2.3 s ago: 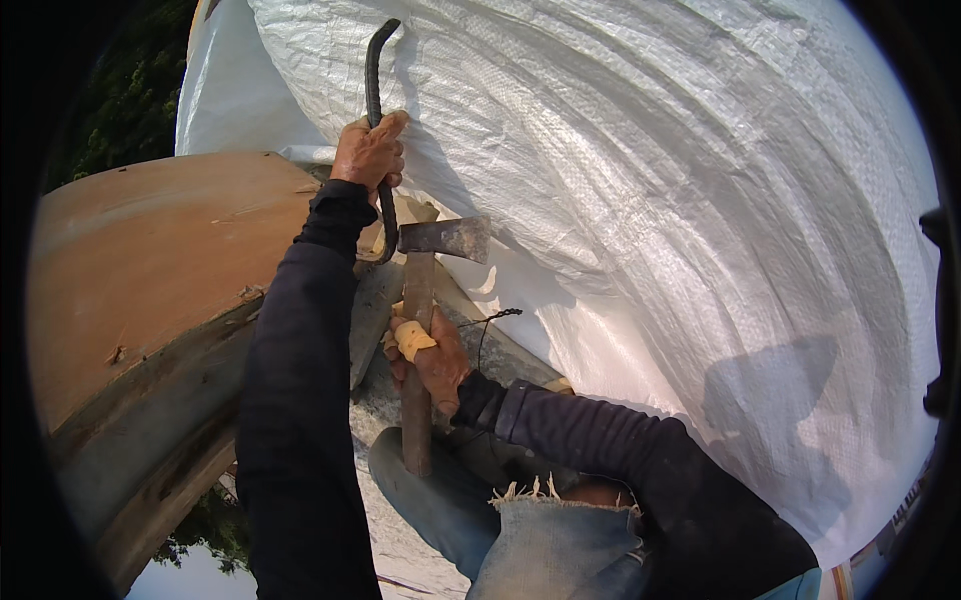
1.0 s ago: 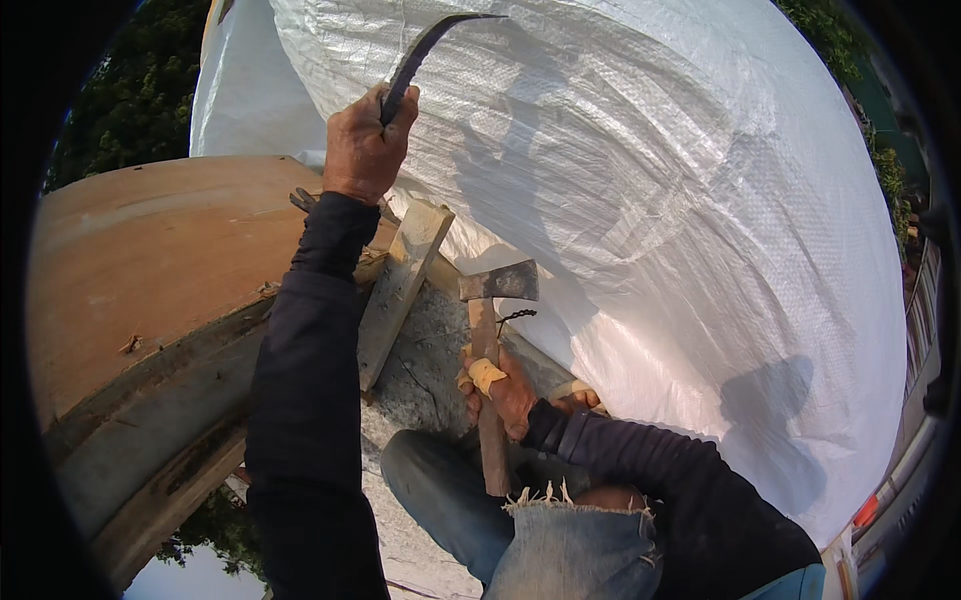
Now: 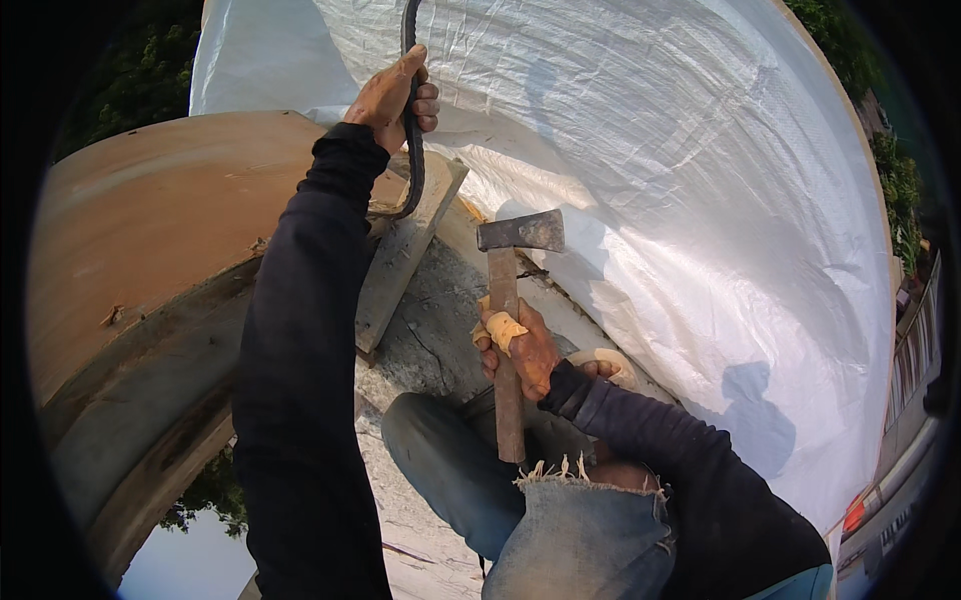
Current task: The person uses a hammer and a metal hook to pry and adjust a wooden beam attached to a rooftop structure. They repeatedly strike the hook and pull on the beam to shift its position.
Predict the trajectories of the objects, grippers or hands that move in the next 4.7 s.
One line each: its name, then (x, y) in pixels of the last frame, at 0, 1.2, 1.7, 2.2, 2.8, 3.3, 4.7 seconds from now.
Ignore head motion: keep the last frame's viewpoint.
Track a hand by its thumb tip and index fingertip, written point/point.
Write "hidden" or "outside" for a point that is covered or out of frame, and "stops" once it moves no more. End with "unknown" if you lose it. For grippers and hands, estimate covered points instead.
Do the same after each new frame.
curved metal crowbar: (411, 105) (356, 128) (357, 125) (350, 120) (355, 121) (358, 121) (406, 137)
wooden-handled hatchet hammer: (505, 307) (448, 347) (399, 340) (371, 334) (365, 332) (359, 335) (423, 426)
left hand: (425, 41)/(418, 77) (351, 64)/(361, 108) (360, 65)/(362, 110) (362, 59)/(360, 107) (368, 64)/(362, 111) (369, 64)/(365, 112) (429, 121)/(416, 143)
right hand: (491, 314)/(483, 314) (443, 351)/(432, 341) (379, 339)/(376, 321) (363, 325)/(352, 327) (345, 323)/(339, 324) (359, 326)/(349, 326) (403, 429)/(410, 403)

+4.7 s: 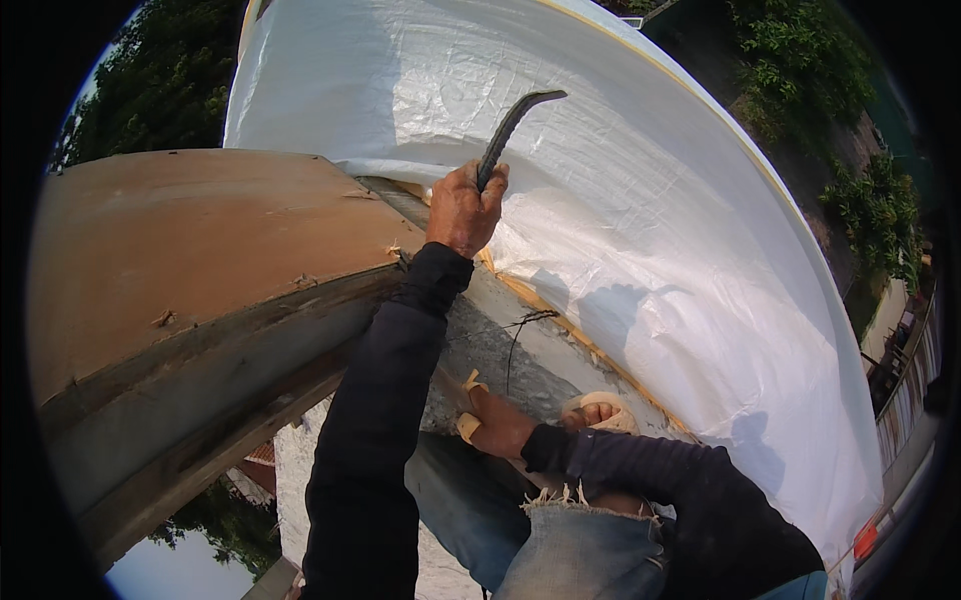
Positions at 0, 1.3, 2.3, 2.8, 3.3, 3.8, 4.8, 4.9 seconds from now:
curved metal crowbar: (480, 180) (404, 511) (437, 504) (437, 504) (437, 504) hidden hidden hidden
wooden-handled hatchet hammer: (483, 424) (469, 395) (477, 397) stops
long metal pincers: hidden (486, 446) (490, 450) (524, 486) (571, 474) (493, 204) (465, 211) (466, 209)
left hand: (503, 169)/(490, 186) (416, 512)/(411, 514) (281, 516)/(276, 506) (159, 511)/(146, 493) (151, 444)/(138, 470) (147, 451)/(134, 473) (149, 483)/(137, 499) (147, 482)/(136, 498)
right hand: (464, 429)/(470, 408) (491, 395)/(470, 384) (519, 444)/(509, 437) (551, 488)/(548, 481) (613, 466)/(602, 457) (555, 182)/(522, 168) (506, 183)/(491, 165) (507, 181)/(494, 164)

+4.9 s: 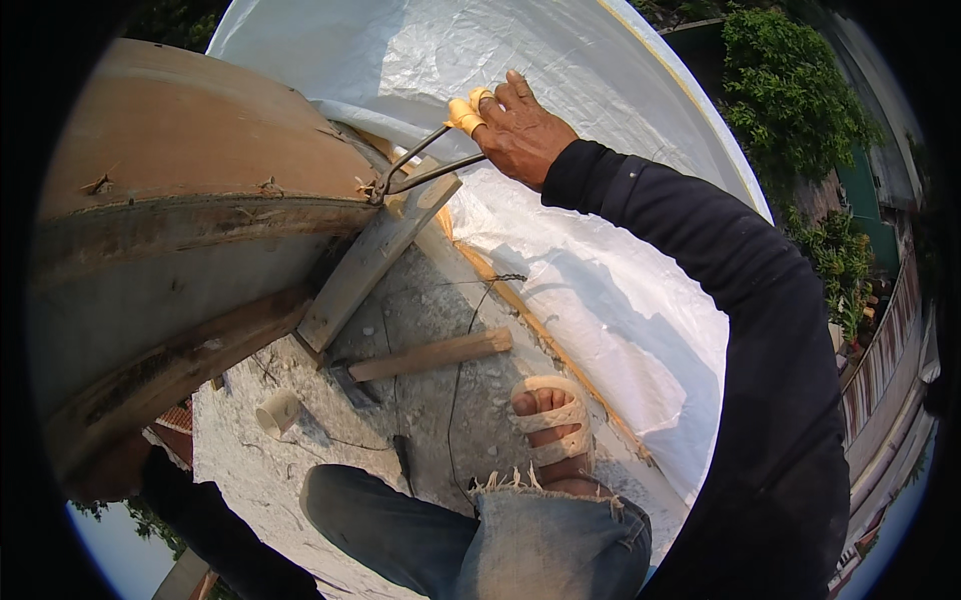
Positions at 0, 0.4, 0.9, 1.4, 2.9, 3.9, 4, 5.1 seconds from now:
long metal pincers: (438, 153) (437, 153) (436, 163) (434, 148) (428, 147) (457, 191) (457, 193) (438, 163)
right hand: (488, 133)/(479, 114) (481, 128)/(466, 109) (483, 145)/(484, 135) (488, 140)/(468, 113) (458, 138)/(452, 124) (493, 181)/(496, 173) (495, 187)/(498, 179) (478, 151)/(466, 126)

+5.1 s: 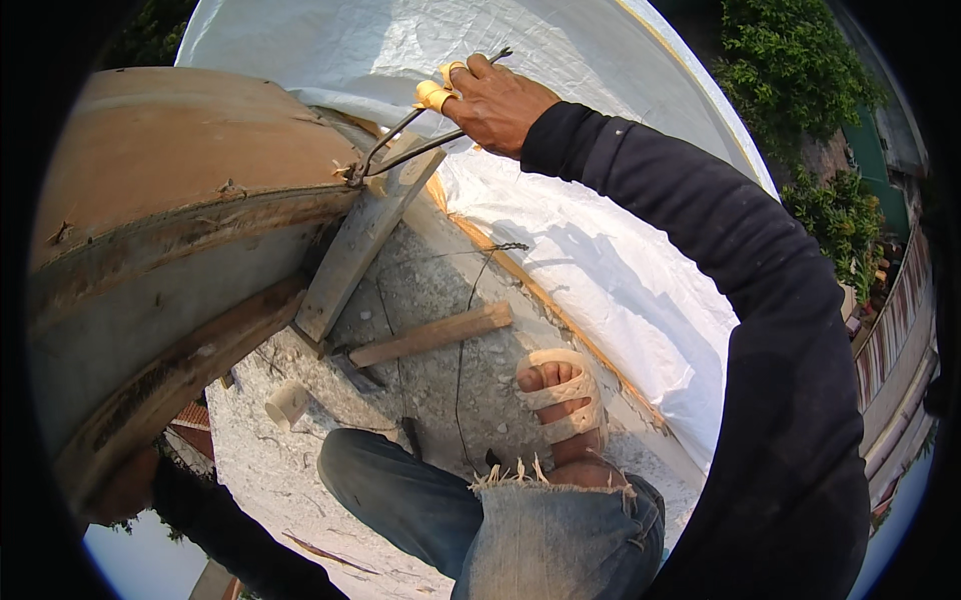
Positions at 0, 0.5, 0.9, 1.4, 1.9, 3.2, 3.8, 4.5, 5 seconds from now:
long metal pincers: (420, 135) (412, 129) (423, 127) (435, 158) (448, 199) (414, 117) (426, 133) (422, 138) (430, 138)
left hand: (109, 467)/(86, 463) (101, 468)/(78, 462) (95, 466)/(75, 465) (91, 461)/(73, 466) (84, 458)/(68, 467) unknown
right hand: (462, 118)/(447, 94) (453, 116)/(438, 94) (438, 112)/(440, 89) (461, 149)/(470, 136) (479, 199)/(486, 192) (431, 117)/(438, 98) (447, 134)/(447, 110) (447, 137)/(458, 122) (451, 130)/(462, 119)

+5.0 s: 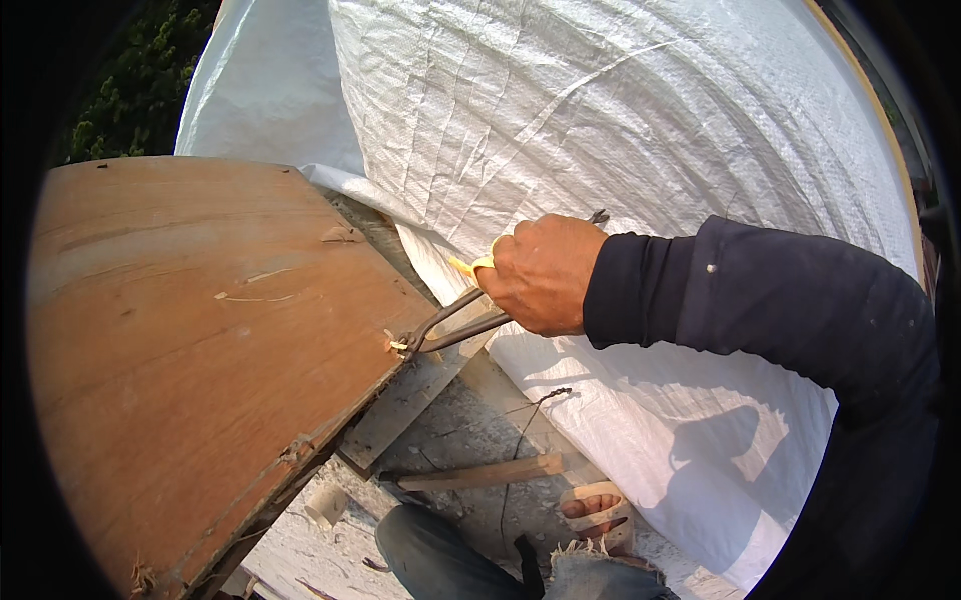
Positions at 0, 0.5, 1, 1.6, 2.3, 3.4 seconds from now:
curved metal crowbar: (375, 567) (375, 567) (375, 567) hidden hidden (404, 543)
long metal pincers: (491, 303) (477, 281) (467, 261) (446, 229) (547, 327) (477, 590)
right hand: (513, 291)/(524, 274) (500, 259)/(496, 244) (477, 228)/(470, 219) (458, 216)/(467, 208) (560, 315)/(566, 305) (471, 566)/(462, 561)

